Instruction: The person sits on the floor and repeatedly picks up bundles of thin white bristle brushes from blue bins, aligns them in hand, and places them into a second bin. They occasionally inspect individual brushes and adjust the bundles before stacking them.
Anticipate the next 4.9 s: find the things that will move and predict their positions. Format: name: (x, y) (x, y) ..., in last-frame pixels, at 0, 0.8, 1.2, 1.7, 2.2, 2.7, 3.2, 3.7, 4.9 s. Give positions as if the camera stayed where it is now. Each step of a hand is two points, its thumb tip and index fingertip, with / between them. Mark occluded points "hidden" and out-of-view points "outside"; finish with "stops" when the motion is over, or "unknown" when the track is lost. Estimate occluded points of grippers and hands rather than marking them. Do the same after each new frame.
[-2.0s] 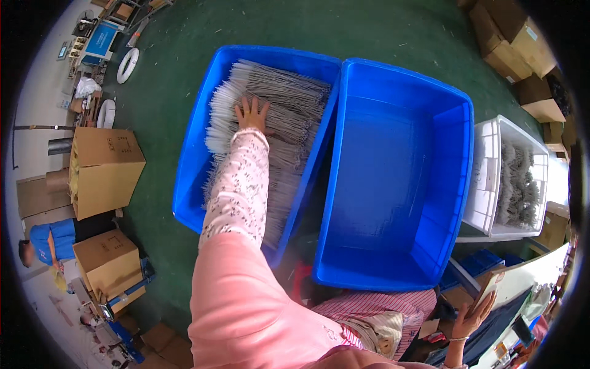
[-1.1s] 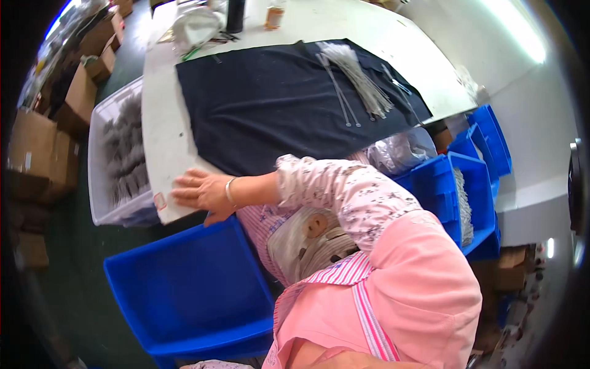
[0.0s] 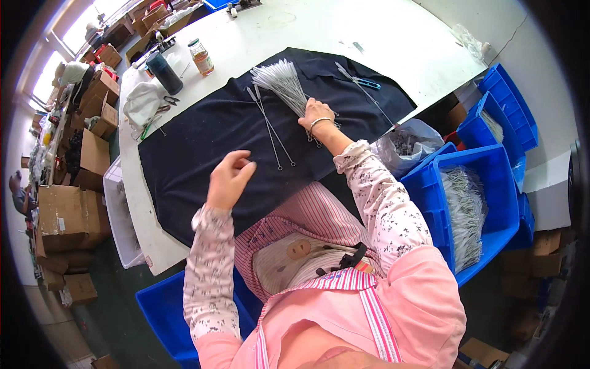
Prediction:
bundle of white bristle brushes: (293, 94) (303, 83) (304, 84) (316, 63) (260, 153) (264, 191) (223, 133) (214, 148) (252, 188)
few loose thin wire brushes: (270, 127) (258, 111) (263, 128) (256, 128) hidden hidden hidden hidden hidden
left hand: (251, 165)/(248, 156) (259, 127)/(256, 127) (267, 126)/(267, 123) (259, 122)/(261, 119) (255, 154)/(257, 144) (255, 178)/(262, 162) (239, 121)/(232, 119) (193, 120)/(178, 105) (294, 266)/(300, 248)
right hand: (301, 119)/(313, 103) (317, 98)/(319, 94) (321, 100)/(324, 95) (324, 82)/(326, 80) (270, 173)/(273, 174) (259, 183)/(270, 184) (166, 130)/(161, 111) (133, 136)/(155, 120) (250, 209)/(244, 201)

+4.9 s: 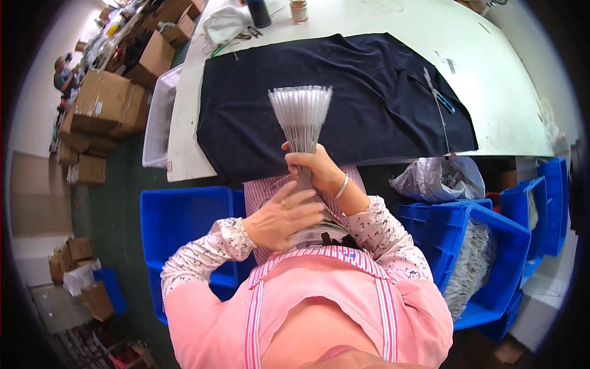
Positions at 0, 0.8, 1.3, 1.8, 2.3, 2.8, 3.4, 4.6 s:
bundle of white bristle brushes: (301, 138) (289, 173) (288, 174) (291, 176) (289, 176) (287, 175) (289, 174) (297, 172)
left hand: (301, 229)/(315, 215) (297, 194)/(308, 191) (284, 193)/(304, 191) (294, 198)/(301, 190) (285, 196)/(302, 191) (285, 196)/(299, 189) (285, 197)/(301, 189) (290, 193)/(310, 188)
right hand: (289, 158)/(286, 148) (304, 165)/(307, 166) (304, 166)/(303, 167) (300, 171)/(297, 172) (305, 167)/(298, 165) (304, 171)/(304, 170) (305, 171)/(303, 174) (313, 169)/(307, 166)

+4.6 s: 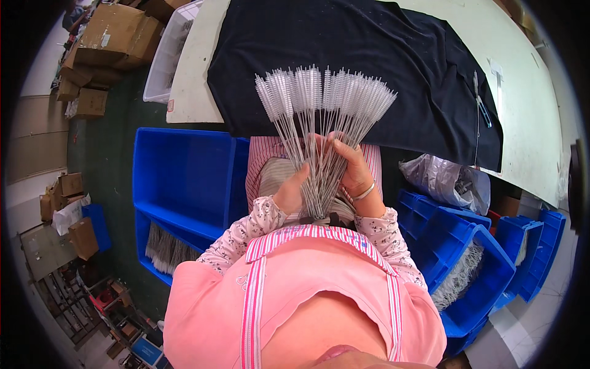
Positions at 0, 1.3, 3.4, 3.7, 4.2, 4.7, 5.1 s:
left hand: (305, 161)/(327, 158) (305, 166)/(330, 167) (313, 192)/(317, 169) (313, 194)/(318, 171) (315, 186)/(318, 168) (305, 174)/(320, 163) (307, 174)/(322, 162)
right hand: (338, 140)/(331, 135) (353, 139)/(331, 138) (339, 136)/(333, 129) (332, 143)/(328, 138) (332, 142)/(329, 142) (338, 141)/(326, 141) (341, 142)/(327, 145)

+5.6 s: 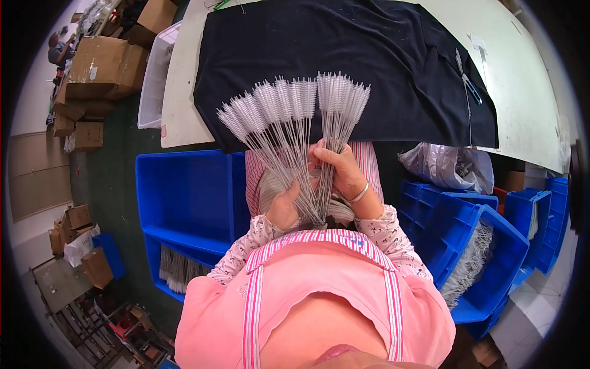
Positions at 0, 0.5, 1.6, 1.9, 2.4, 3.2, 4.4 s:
bundle of white bristle brushes: (302, 148) (302, 147) (310, 145) (262, 147) (178, 228) (199, 289) hidden
left hand: (296, 179)/(314, 170) (292, 178)/(311, 169) (350, 181)/(340, 190) (324, 167)/(325, 184) (182, 214)/(199, 217) (199, 275)/(206, 276) (179, 245)/(179, 248)
right hand: (318, 151)/(318, 148) (320, 149)/(320, 147) (298, 191)/(298, 179) (266, 190)/(277, 182) (246, 165)/(247, 162) (268, 192)/(273, 192) (263, 201)/(271, 196)

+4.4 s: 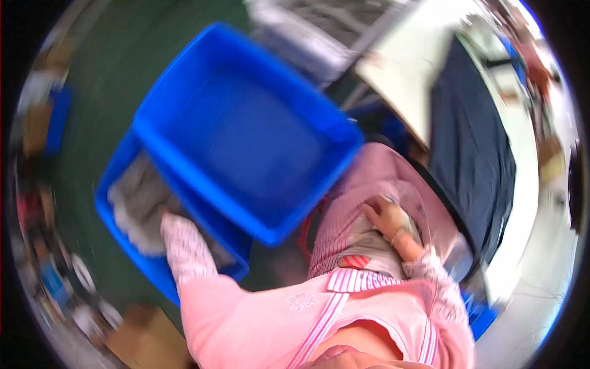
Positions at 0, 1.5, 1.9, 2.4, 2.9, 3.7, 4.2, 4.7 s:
thin white bristle brush: hidden hidden hidden hidden hidden hidden (435, 334) (454, 346)
left hand: (157, 169)/(152, 173) outside outside (448, 306)/(453, 311) (394, 214)/(389, 213) (417, 267)/(420, 264) (417, 268)/(419, 265) (455, 271)/(453, 270)
right hand: (365, 207)/(370, 205) (440, 252)/(436, 246) (430, 245)/(427, 238) (428, 243)/(426, 240) (465, 286)/(465, 283) (424, 325)/(425, 321) (437, 337)/(437, 337) (460, 357)/(458, 355)

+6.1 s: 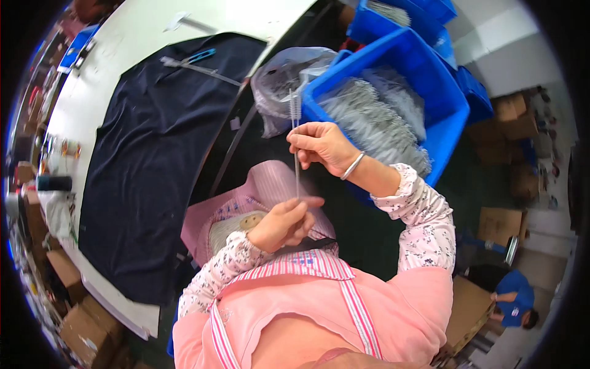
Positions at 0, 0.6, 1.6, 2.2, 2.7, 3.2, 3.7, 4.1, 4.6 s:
thin white bristle brush: (296, 148) (413, 107) hidden hidden hidden hidden hidden hidden hidden
single thin wire brush: hidden hidden hidden hidden hidden hidden (210, 304) (189, 341) (180, 291)
left hand: (307, 204)/(320, 202) (306, 232)/(315, 227) (284, 188)/(290, 183) (205, 313)/(203, 310) (213, 304)/(209, 303) (204, 292)/(204, 292) (211, 305)/(208, 305) (178, 342)/(173, 340) (153, 300)/(151, 295)
right hand: (294, 136)/(290, 139) (421, 106)/(418, 103) (226, 46)/(221, 46) (173, 158)/(168, 159) (171, 271)/(164, 277) (176, 263)/(173, 271) (179, 265)/(176, 271) (190, 308)/(178, 309) (202, 294)/(210, 303)

